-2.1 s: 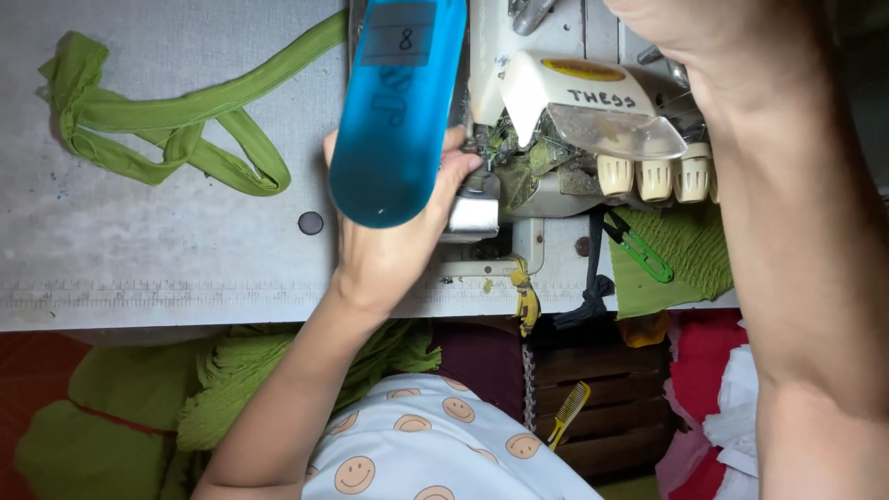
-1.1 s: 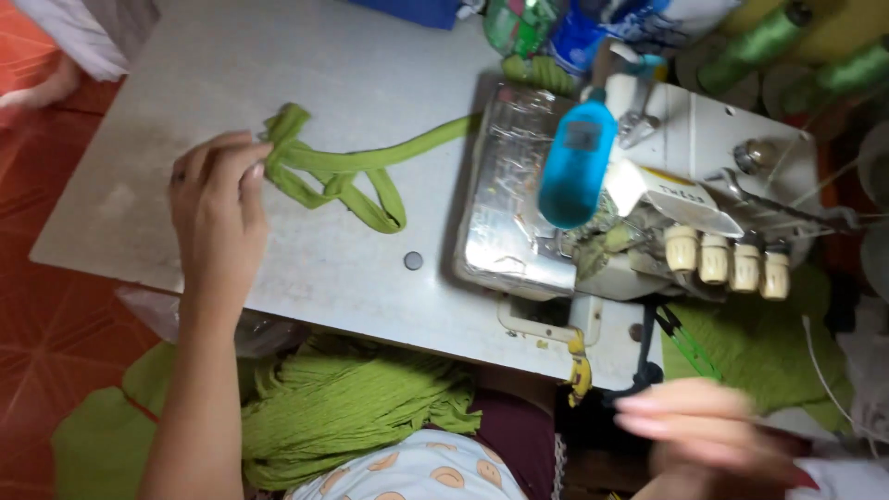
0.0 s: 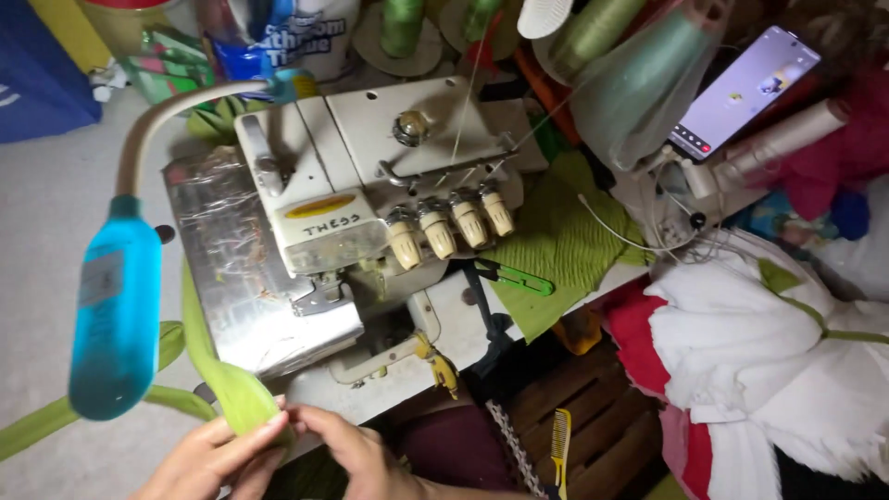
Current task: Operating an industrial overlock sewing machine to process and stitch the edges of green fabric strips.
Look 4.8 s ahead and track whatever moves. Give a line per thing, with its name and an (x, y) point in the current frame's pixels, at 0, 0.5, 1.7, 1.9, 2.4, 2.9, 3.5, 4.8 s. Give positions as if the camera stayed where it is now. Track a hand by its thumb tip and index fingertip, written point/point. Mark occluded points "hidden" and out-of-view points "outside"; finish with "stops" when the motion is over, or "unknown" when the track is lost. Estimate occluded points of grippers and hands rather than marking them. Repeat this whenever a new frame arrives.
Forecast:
green fabric strip: (239, 396) (279, 367) (346, 381) (358, 368) (356, 362) (364, 355) (373, 367) (352, 367)
left hand: (268, 426)/(287, 411) (118, 275)/(88, 249) (293, 349)/(248, 348) (317, 327)/(274, 278) (330, 307)/(255, 234) (290, 378)/(285, 349) (383, 490)/(389, 488) (324, 374)/(314, 335)
right hand: (293, 496)/(286, 419) (378, 427)/(365, 411) (400, 484)/(391, 443) (396, 489)/(388, 488) (376, 478)/(369, 487) (381, 484)/(377, 480) outside outside/(377, 498)

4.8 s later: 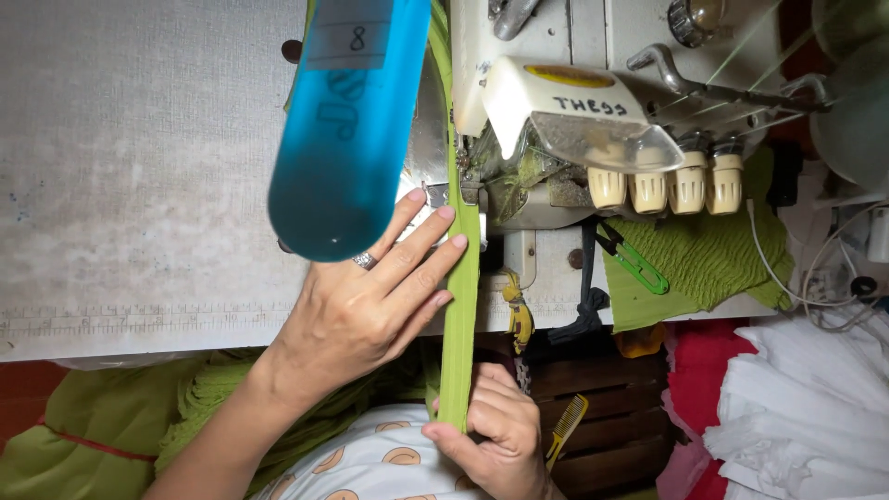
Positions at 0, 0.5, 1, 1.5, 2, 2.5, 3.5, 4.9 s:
green fabric strip: (461, 285) (464, 262) (466, 249) (461, 276) (454, 286) (461, 283) (475, 253) (463, 264)
left hand: (448, 284)/(459, 238) (431, 276)/(463, 240) (420, 283)/(456, 231) (406, 416)/(411, 385) (429, 433)/(441, 417) (421, 337)/(434, 309) (377, 161)/(399, 123) (438, 417)/(446, 397)
right hand: (423, 424)/(445, 429) (438, 351)/(465, 385) (443, 312)/(447, 312) (429, 430)/(428, 412) (414, 470)/(425, 469) (451, 481)/(433, 484) (460, 371)/(436, 369) (446, 407)/(432, 375)

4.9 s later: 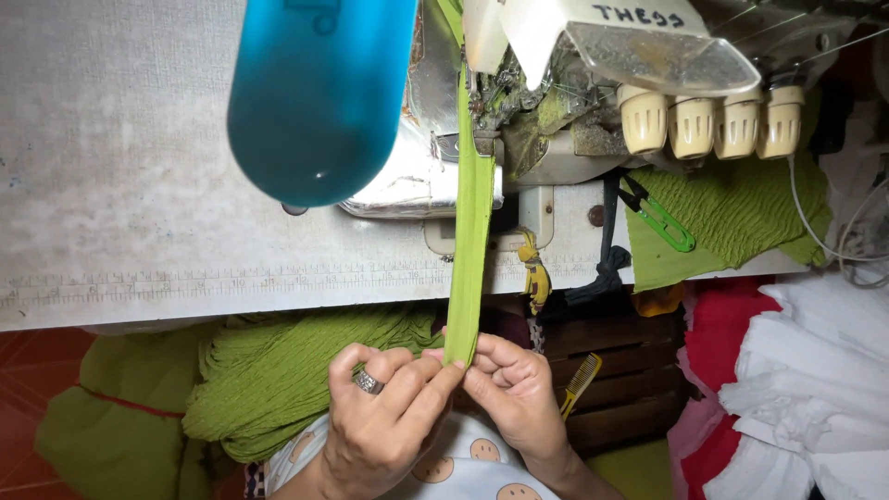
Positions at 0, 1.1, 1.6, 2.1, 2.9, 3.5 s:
green fabric strip: (474, 222) (472, 195) (474, 177) (458, 78) (411, 1) outside
left hand: (450, 381)/(458, 361) (431, 233)/(480, 205) (414, 232)/(465, 190) (428, 220)/(466, 178) outside (284, 369)/(263, 370)
right hand: (458, 370)/(443, 338) (465, 301)/(454, 311) (473, 222)/(463, 254) (509, 166)/(494, 235) (486, 294)/(482, 346) (365, 335)/(383, 339)

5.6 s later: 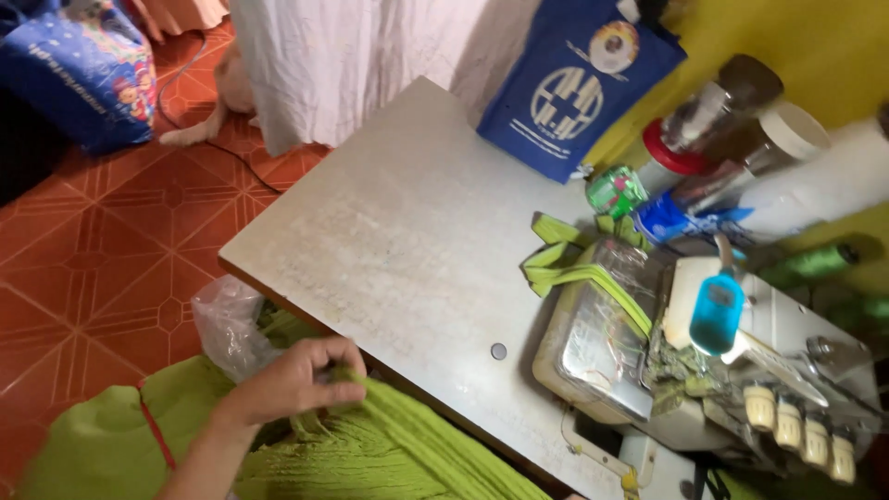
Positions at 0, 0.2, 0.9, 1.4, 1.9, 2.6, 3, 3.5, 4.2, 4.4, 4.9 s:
green fabric strip: (438, 444) (483, 461) (557, 471) (503, 416) (593, 497) (628, 470) (633, 483) (590, 485) (620, 484) (628, 483) (628, 468)
left hand: (363, 393)/(352, 390) (473, 424)/(466, 416) (568, 458)/(575, 453) (511, 396)/(518, 389) (602, 407)/(621, 416) (593, 405)/(603, 398) (623, 404)/(631, 401) (628, 426)/(635, 400) (641, 466)/(646, 419) (624, 456)/(652, 418) (619, 450)/(660, 431)

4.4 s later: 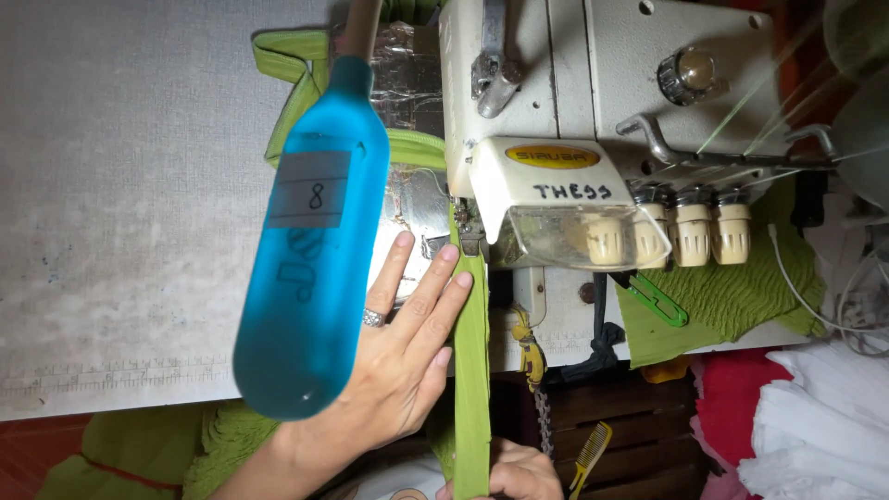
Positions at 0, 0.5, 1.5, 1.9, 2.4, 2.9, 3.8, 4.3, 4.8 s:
green fabric strip: (472, 368) (469, 348) (466, 299) (456, 332) (457, 341) (464, 339) (460, 341) (463, 317) (461, 323)
left hand: (448, 350)/(468, 278) (437, 348)/(480, 294) (436, 370)/(474, 313) (428, 497)/(428, 446) (435, 490)/(434, 480) outside/(433, 486) (394, 328)/(479, 313) (412, 334)/(474, 299) (395, 419)/(412, 387)
right hand: (467, 499)/(446, 493) (452, 426)/(454, 433) (456, 379)/(451, 363) (434, 490)/(439, 492) outside outside (453, 459)/(438, 469) (458, 395)/(440, 390) (444, 442)/(448, 434)

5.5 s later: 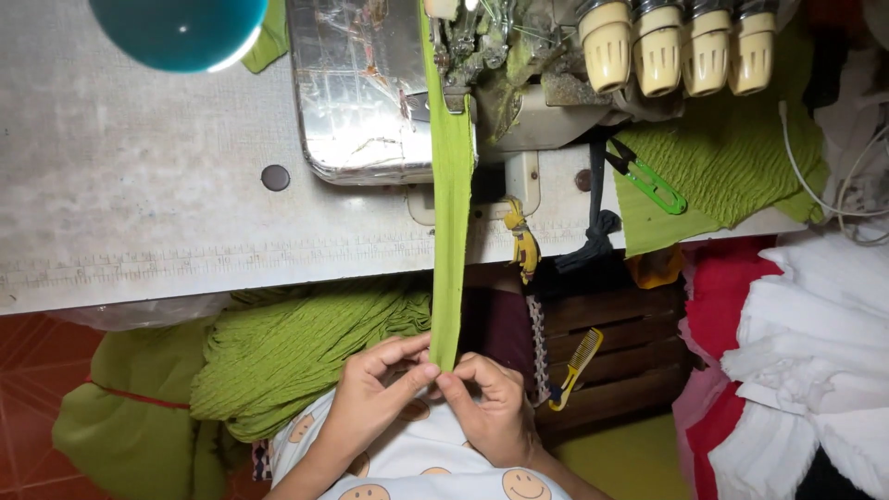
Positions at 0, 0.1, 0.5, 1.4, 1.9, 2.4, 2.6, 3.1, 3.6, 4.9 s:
green fabric strip: (450, 222) (451, 220) (449, 216) (448, 145) (448, 133) outside outside outside outside hidden
left hand: (433, 370)/(434, 334) (438, 368)/(443, 366) (440, 377)/(435, 382) (369, 154)/(435, 130) (397, 197)/(438, 149) (393, 157)/(450, 105) (433, 169)/(476, 80) (290, 328)/(267, 324) (314, 363)/(314, 359) (275, 266)/(279, 249)
right hand: (440, 377)/(444, 389) (438, 380)/(445, 393) (435, 370)/(428, 365) (439, 278)/(429, 281) (448, 203)/(440, 223) (473, 153)/(457, 208) (491, 172)/(473, 226) (370, 325)/(385, 328) (283, 401)/(275, 349) (386, 341)/(410, 342)

